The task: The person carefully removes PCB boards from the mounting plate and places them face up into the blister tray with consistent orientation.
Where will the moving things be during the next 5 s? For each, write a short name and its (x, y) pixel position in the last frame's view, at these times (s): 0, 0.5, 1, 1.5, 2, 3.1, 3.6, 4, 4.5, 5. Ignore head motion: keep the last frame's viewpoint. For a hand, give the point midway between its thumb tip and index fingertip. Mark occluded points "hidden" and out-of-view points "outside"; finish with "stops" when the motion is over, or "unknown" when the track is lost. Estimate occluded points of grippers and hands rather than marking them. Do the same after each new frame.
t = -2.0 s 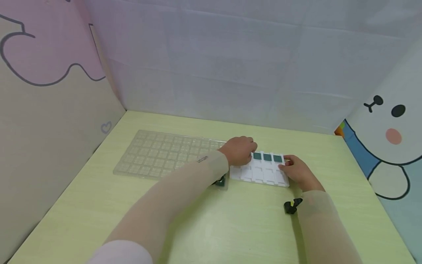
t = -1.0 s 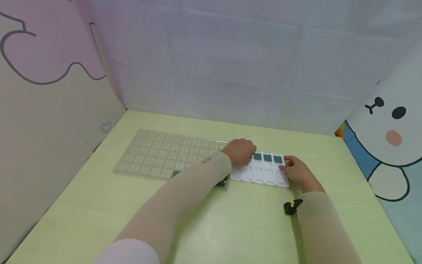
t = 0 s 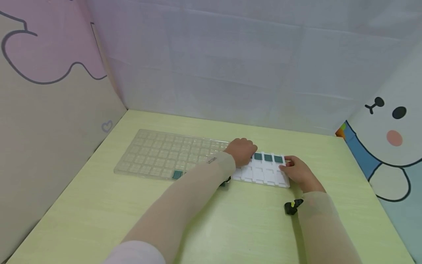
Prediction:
small green square PCB: hidden hidden hidden (251, 155) (249, 156) (240, 161) (229, 157) (222, 154) (218, 155) (213, 155)
left hand: (249, 156) (249, 155) (248, 154) (248, 154) (246, 157) (237, 161) (225, 157) (219, 155) (216, 157) (213, 158)

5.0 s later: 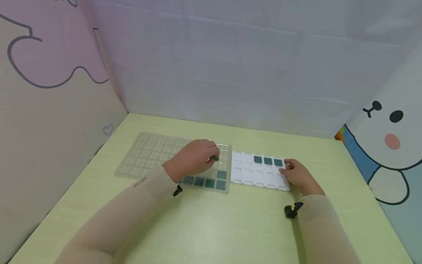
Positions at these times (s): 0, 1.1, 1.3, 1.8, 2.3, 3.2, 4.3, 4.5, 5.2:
small green square PCB: (214, 158) (210, 169) (211, 172) (213, 173) (212, 172) (212, 173) (212, 173) (213, 173) hidden
left hand: (214, 161) (210, 171) (211, 173) (213, 176) (212, 175) (212, 174) (211, 175) (212, 175) (218, 173)

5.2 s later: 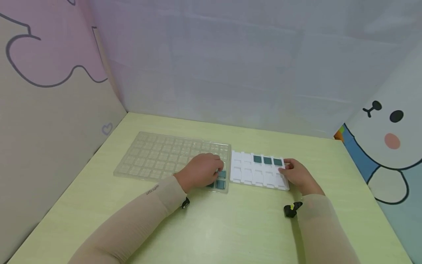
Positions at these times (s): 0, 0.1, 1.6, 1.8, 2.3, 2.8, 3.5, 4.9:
left hand: (217, 173) (218, 173) (231, 163) (234, 162) (244, 156) (251, 152) (260, 152) (261, 156)

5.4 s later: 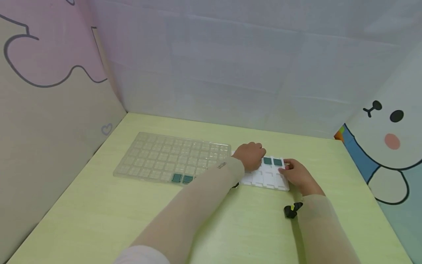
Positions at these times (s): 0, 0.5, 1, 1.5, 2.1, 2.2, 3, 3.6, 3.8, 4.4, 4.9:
left hand: (260, 159) (261, 158) (261, 158) (260, 158) (259, 158) (259, 158) (258, 158) (259, 161) (258, 161) (253, 160) (250, 160)

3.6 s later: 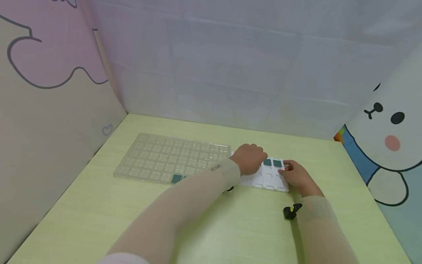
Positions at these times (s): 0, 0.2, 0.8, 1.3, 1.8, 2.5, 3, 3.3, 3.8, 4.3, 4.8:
small green square PCB: hidden hidden (255, 162) (252, 162) (248, 162) (242, 165) (237, 165) (233, 164) (227, 162) (220, 162) (213, 164)
left hand: (259, 162) (258, 162) (253, 161) (250, 161) (246, 162) (238, 164) (234, 165) (229, 164) (222, 162) (216, 163) (210, 164)

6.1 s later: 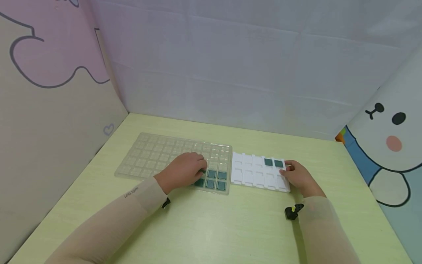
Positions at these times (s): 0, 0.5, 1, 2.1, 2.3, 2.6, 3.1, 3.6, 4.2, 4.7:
left hand: (202, 173) (201, 174) (201, 175) (201, 173) (201, 173) (200, 173) (201, 173) (210, 171) (220, 167) (228, 165)

